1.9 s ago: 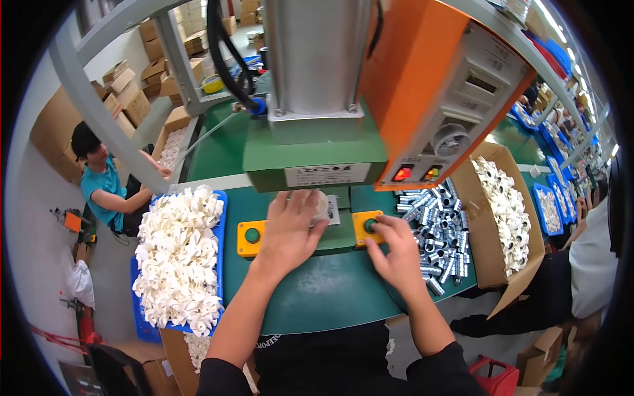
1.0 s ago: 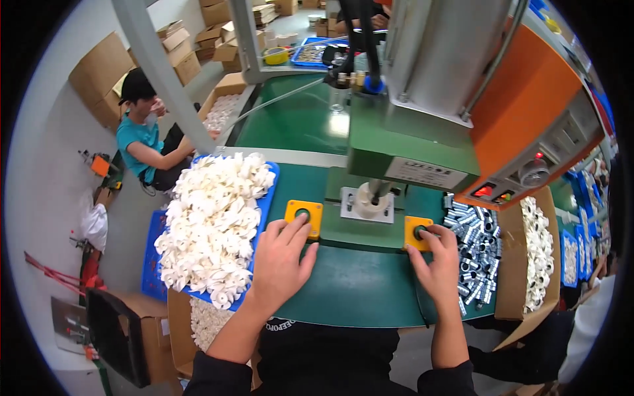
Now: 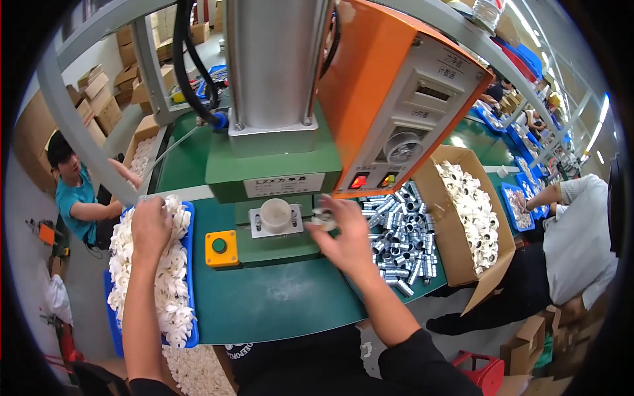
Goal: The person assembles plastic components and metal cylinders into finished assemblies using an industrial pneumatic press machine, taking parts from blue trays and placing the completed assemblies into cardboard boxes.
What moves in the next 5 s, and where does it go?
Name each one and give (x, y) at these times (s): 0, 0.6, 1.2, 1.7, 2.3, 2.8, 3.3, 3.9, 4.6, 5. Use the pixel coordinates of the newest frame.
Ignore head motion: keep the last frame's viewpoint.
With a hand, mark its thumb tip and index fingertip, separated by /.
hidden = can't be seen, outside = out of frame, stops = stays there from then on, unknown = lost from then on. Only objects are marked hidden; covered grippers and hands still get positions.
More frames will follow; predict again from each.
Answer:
white plastic impeller: (323, 218) (439, 167) hidden hidden hidden hidden hidden hidden hidden hidden
stack of metal rings: hidden hidden hidden hidden (359, 227) (300, 272) (295, 272) (285, 203) (313, 262) (310, 283)
left hand: (166, 214)/(162, 209) (268, 227)/(264, 207) (284, 222)/(284, 211) (270, 229)/(272, 218) (308, 273)/(304, 252) (303, 282)/(296, 265) (300, 280)/(289, 263) (259, 246)/(253, 226) (219, 269)/(219, 246) (228, 267)/(231, 243)
right hand: (314, 223)/(326, 202) (428, 183)/(437, 169) (394, 175)/(390, 168) (365, 187)/(361, 175) (356, 237)/(355, 221) (311, 278)/(302, 264) (295, 290)/(300, 268) (283, 218)/(292, 199) (311, 258)/(321, 243) (326, 274)/(336, 249)

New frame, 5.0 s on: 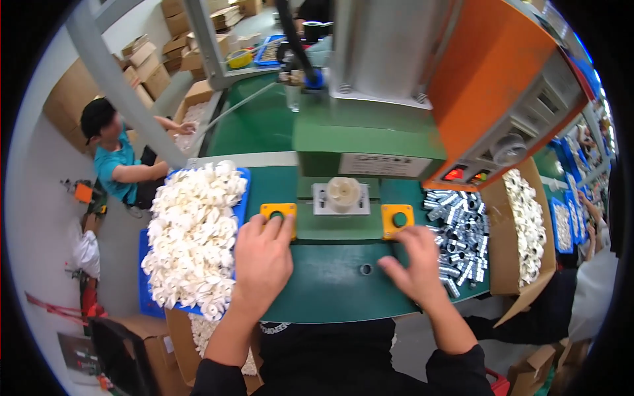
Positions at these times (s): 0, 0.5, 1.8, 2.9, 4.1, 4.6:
white plastic impeller: hidden hidden (328, 179) (342, 191) stops
stack of metal rings: (366, 269) (366, 269) (366, 269) (372, 233) (352, 270) (352, 270)
left hand: (282, 241)/(289, 216) (263, 220)/(275, 202) (311, 191)/(319, 181) (283, 224)/(277, 214) (288, 227)/(287, 218) (286, 225)/(284, 218)
right hand: (381, 261)/(396, 237) (397, 237)/(406, 221) (406, 194)/(421, 171) (358, 240)/(370, 223) (382, 254)/(396, 234) (391, 230)/(400, 216)

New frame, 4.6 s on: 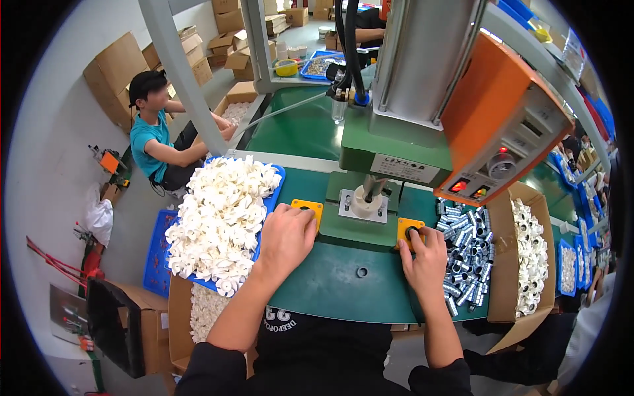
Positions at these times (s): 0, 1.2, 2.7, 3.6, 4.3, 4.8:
stack of metal rings: (362, 272) (362, 272) (380, 264) (362, 278) stops
left hand: (310, 222)/(310, 216) (267, 178)/(269, 178) (374, 216)/(376, 196) (309, 239)/(310, 219) (305, 231)/(310, 215) (254, 167)/(247, 159)
right hand: (403, 243)/(413, 232) (368, 201)/(383, 183) (370, 270)/(380, 259) (359, 287)/(370, 274) (404, 244)/(415, 238) (405, 245)/(414, 239)

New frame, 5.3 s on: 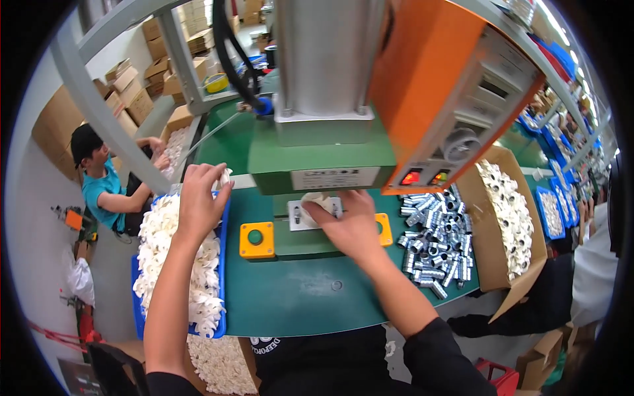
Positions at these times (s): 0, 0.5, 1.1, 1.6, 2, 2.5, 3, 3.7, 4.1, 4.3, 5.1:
white plastic impeller: (316, 204) (474, 190) hidden hidden hidden hidden hidden hidden hidden hidden hidden
white plastic impeller: (224, 178) (320, 202) (328, 205) (326, 204) (325, 203) (323, 202) (316, 206) (316, 206) (316, 206) (316, 206) (510, 194)
stack of metal rings: (337, 285) (337, 285) (337, 285) (339, 284) (348, 280) (351, 247) hidden hidden hidden hidden hidden
left hand: (227, 185)/(223, 168) (318, 210)/(311, 189) (325, 221)/(327, 193) (327, 219)/(333, 195) (329, 218)/(337, 197) (331, 219)/(333, 197) (295, 243)/(290, 216) (269, 254)/(267, 236) (220, 216)/(210, 206) (218, 214)/(211, 206) (256, 198)/(256, 174)
right hand: (309, 209)/(320, 185) (462, 192)/(479, 182) (354, 281)/(362, 262) (338, 293)/(338, 282) (344, 287)/(346, 276) (347, 255)/(348, 235) (326, 209)/(334, 190) (373, 250)/(380, 230) (353, 244)/(363, 219) (332, 229)/(347, 194) (497, 192)/(513, 183)

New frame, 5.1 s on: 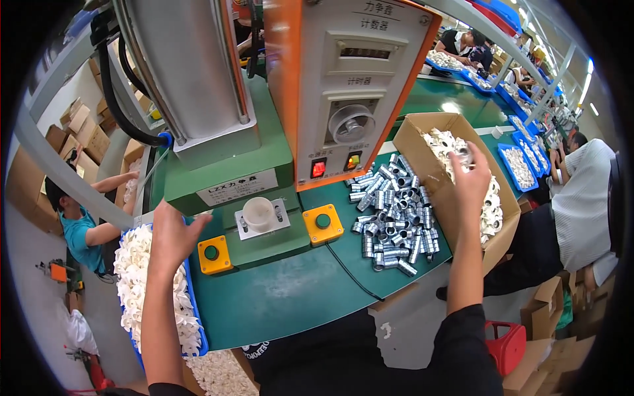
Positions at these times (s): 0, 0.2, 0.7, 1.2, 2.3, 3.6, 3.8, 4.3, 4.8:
white plastic impeller: hidden (240, 207) (256, 207) stops
stack of metal rings: hidden hidden hidden (415, 165) (274, 290) (283, 287) stops
stack of metal rings: hidden hidden hidden hidden (312, 279) (307, 279) (305, 283) (303, 295) (302, 301)
left hand: (205, 216)/(199, 194) (243, 215)/(231, 200) (258, 214)/(245, 197) (263, 227)/(255, 211) (292, 297)/(283, 280) (291, 293)/(289, 276) (293, 296)/(289, 277) (301, 304)/(295, 288) (305, 310)/(295, 296)
right hand: (448, 158)/(464, 147) (439, 170)/(450, 149) (407, 179)/(407, 177) (407, 174)/(413, 163) (312, 290)/(307, 275) (310, 289)/(302, 274) (307, 289)/(298, 276) (308, 305)/(302, 287) (313, 310)/(305, 293)

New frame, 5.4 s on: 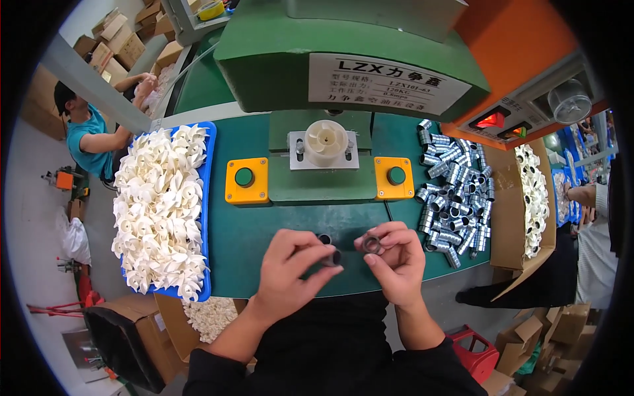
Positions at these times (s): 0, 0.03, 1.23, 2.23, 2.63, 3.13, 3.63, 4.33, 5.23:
stack of metal rings: (333, 257) (326, 254) (308, 247) (302, 248) stops
left hand: (334, 268)/(331, 249) (327, 264)/(320, 244) (318, 253)/(320, 232) (264, 205)/(252, 185) (262, 201)/(252, 179) (262, 209)/(256, 179) (224, 190)/(223, 164) (169, 153)/(164, 144) (316, 144)/(314, 124)
right hand: (365, 259)/(377, 246) (363, 258)/(376, 246) (323, 252)/(332, 244) (338, 140)/(352, 114) (310, 254)/(304, 237) (387, 195)/(404, 176) (393, 189)/(402, 178) (322, 140)/(338, 115) (386, 240)/(405, 209)

